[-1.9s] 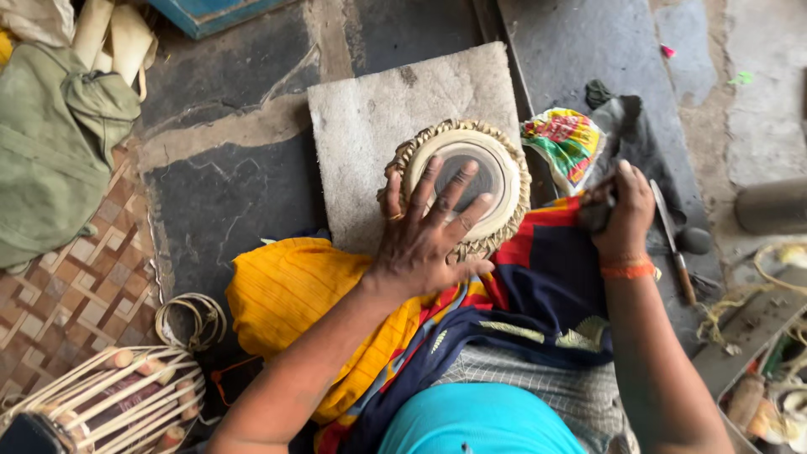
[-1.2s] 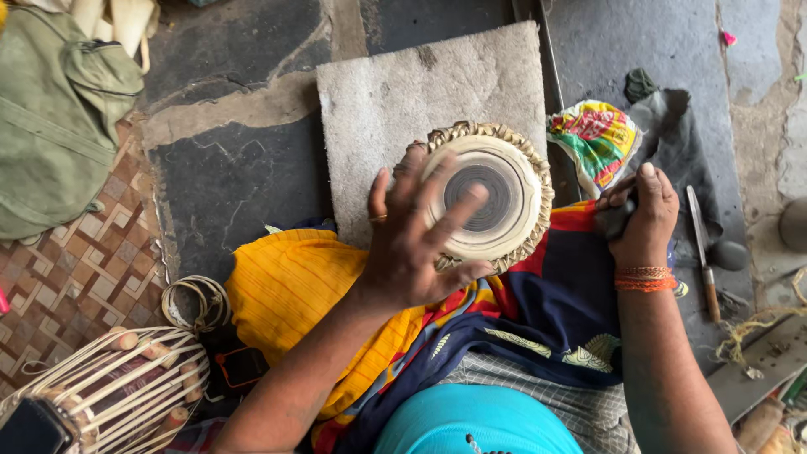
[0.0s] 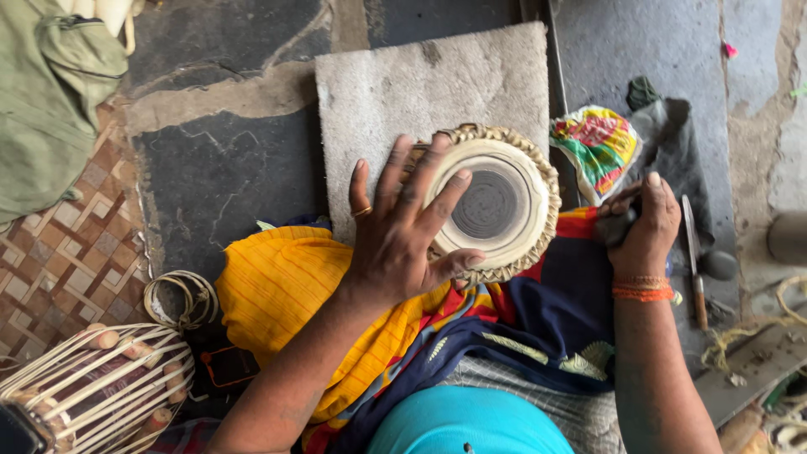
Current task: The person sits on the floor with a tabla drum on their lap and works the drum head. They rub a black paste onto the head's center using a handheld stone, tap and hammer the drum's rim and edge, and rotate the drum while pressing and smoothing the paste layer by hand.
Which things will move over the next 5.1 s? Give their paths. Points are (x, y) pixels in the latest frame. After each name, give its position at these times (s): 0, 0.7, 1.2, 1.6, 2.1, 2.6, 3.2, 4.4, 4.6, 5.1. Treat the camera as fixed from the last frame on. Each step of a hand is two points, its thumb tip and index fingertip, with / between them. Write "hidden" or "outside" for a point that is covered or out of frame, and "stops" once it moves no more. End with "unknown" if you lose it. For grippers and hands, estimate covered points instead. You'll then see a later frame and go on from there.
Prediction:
dark smooth rubbing stone: (613, 227) (611, 226) (612, 225) (611, 225) (612, 226) (612, 224) (611, 224) (614, 222) (622, 222) (569, 145)
left hand: (476, 255)/(461, 171) (478, 259)/(468, 170) (485, 261)/(474, 175) (489, 280)/(485, 188) (496, 285)/(492, 203) (503, 301)/(514, 228) (499, 283)/(493, 199) (495, 274)/(488, 193) (499, 272)/(492, 197) (489, 264)/(484, 188)
right hand: (655, 176)/(631, 197) (654, 175)/(629, 195) (652, 176)/(629, 195) (654, 175)/(628, 195) (654, 174)/(629, 193) (654, 174)/(629, 193) (656, 173)/(628, 192) (657, 174)/(632, 190) (673, 170)/(644, 189) (596, 66)/(574, 107)

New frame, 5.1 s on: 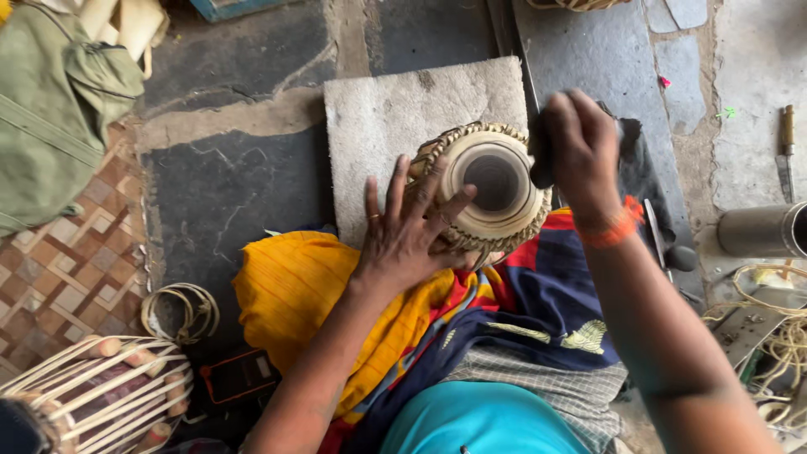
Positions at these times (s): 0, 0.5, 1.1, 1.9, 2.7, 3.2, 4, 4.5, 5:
small tabla drum with braided rim: (484, 192) (500, 188) (498, 181) (498, 183) (491, 189) (463, 190) (481, 200) (490, 187) (474, 205)
dark smooth rubbing stone: (542, 158) hidden hidden (510, 146) hidden hidden hidden hidden hidden
left hand: (481, 262)/(474, 193) (461, 150)/(468, 123) (455, 135)/(464, 109) (465, 134)/(471, 108) (430, 174)/(436, 143) (400, 160)/(396, 154) (442, 148)/(440, 124) (433, 153)/(441, 135) (425, 157)/(429, 136)
right hand: (558, 93)/(543, 127) (487, 168)/(483, 138) (502, 149)/(499, 110) (499, 110)/(510, 109) (445, 231)/(448, 209) (430, 195)/(431, 169) (464, 194)/(462, 161) (439, 255)/(448, 224) (418, 240)/(422, 209)

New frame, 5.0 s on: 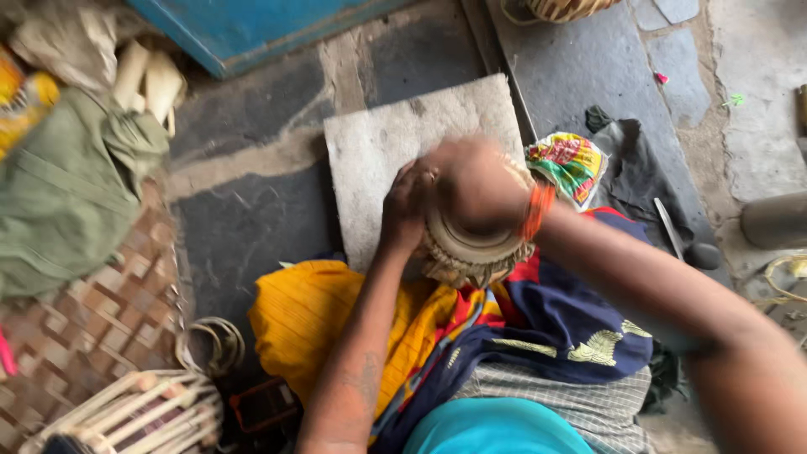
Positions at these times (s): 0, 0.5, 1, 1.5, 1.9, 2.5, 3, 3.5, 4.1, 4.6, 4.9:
small tabla drum with braided rim: (474, 224) (468, 210) (468, 210) (464, 210) (449, 208) (449, 208) (435, 203) (443, 203) (442, 201) (450, 207) (450, 207)
left hand: (424, 181)/(428, 160) (517, 344)/(495, 289) (443, 298)/(444, 298) (468, 177)/(477, 157) (458, 175)/(471, 155) (455, 173)/(466, 153) (462, 166)/(473, 147) (473, 160)/(485, 142) (463, 164)/(475, 146) (469, 161)/(481, 144) (472, 156)/(484, 139)
right hand: (421, 263)/(423, 233) (538, 259)/(525, 259) (483, 269)/(483, 212) (478, 269)/(511, 195) (455, 266)/(499, 180) (461, 264)/(491, 188) (463, 264)/(497, 182) (468, 263)/(506, 175) (470, 267)/(501, 181) (471, 257)/(504, 174) (471, 257)/(504, 171)

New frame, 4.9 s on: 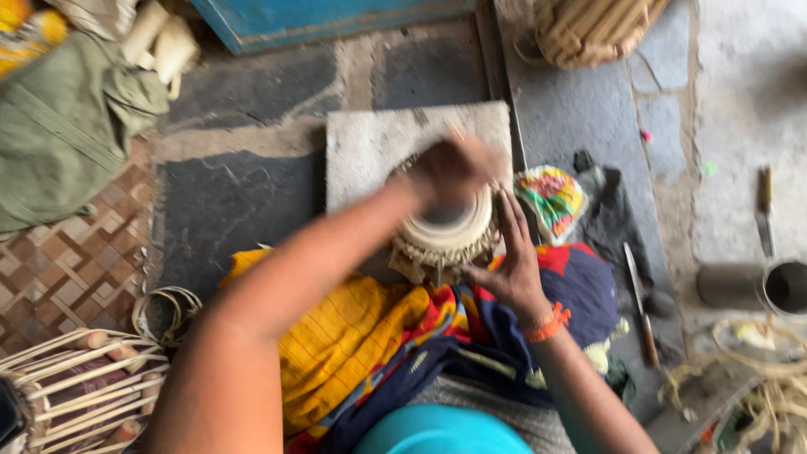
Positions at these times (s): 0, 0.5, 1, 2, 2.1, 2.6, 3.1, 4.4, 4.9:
left hand: (473, 172)/(487, 159) (478, 173)/(492, 160) (460, 170)/(473, 157) (467, 188)/(480, 178) (467, 187)/(480, 177) (469, 196)/(481, 187) (472, 190)/(484, 182) (484, 196)/(494, 188) (476, 196)/(486, 190)

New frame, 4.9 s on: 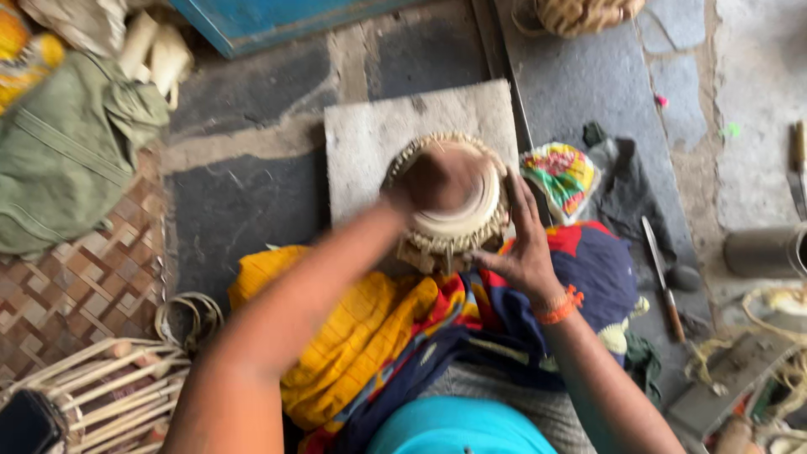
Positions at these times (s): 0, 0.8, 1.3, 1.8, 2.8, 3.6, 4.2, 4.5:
right hand: (463, 255)/(511, 171) (464, 264)/(506, 184) (463, 262)/(503, 189) (465, 261)/(504, 184) (464, 255)/(507, 174) (468, 257)/(510, 181) (467, 258)/(511, 178) (469, 255)/(511, 173)

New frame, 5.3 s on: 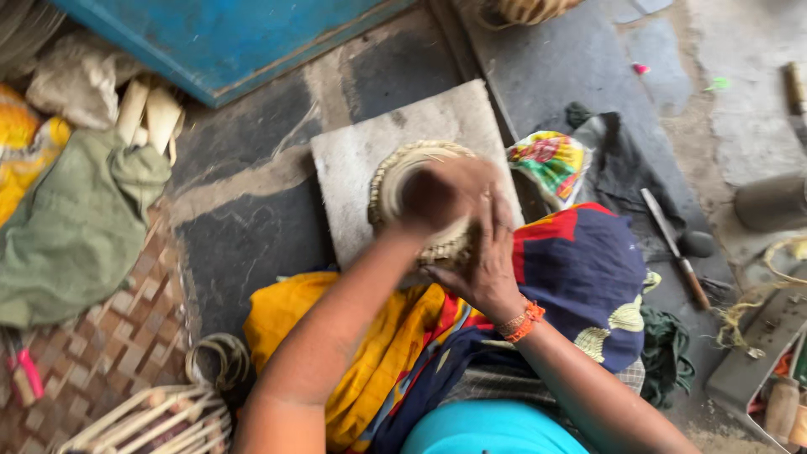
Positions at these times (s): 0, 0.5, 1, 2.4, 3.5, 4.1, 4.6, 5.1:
small tabla drum with braided rim: (426, 207) (418, 198) (433, 207) (441, 215) (447, 199) (462, 201) (455, 218) (428, 210)
dark smooth rubbing stone: hidden hidden hidden hidden (541, 285) (470, 187) hidden hidden
left hand: (477, 171)/(471, 165) (461, 169)/(461, 159) (458, 166)/(456, 156) (504, 176)/(507, 157) (460, 248)/(419, 196) (431, 167)/(420, 131) (411, 165)/(419, 154) (377, 156)/(390, 155)
right hand: (429, 268)/(487, 194) (419, 260)/(473, 179) (435, 263)/(488, 182) (446, 265)/(495, 189) (544, 249)/(532, 248) (471, 173)/(471, 165) (437, 177)/(448, 169) (390, 207)/(396, 193)

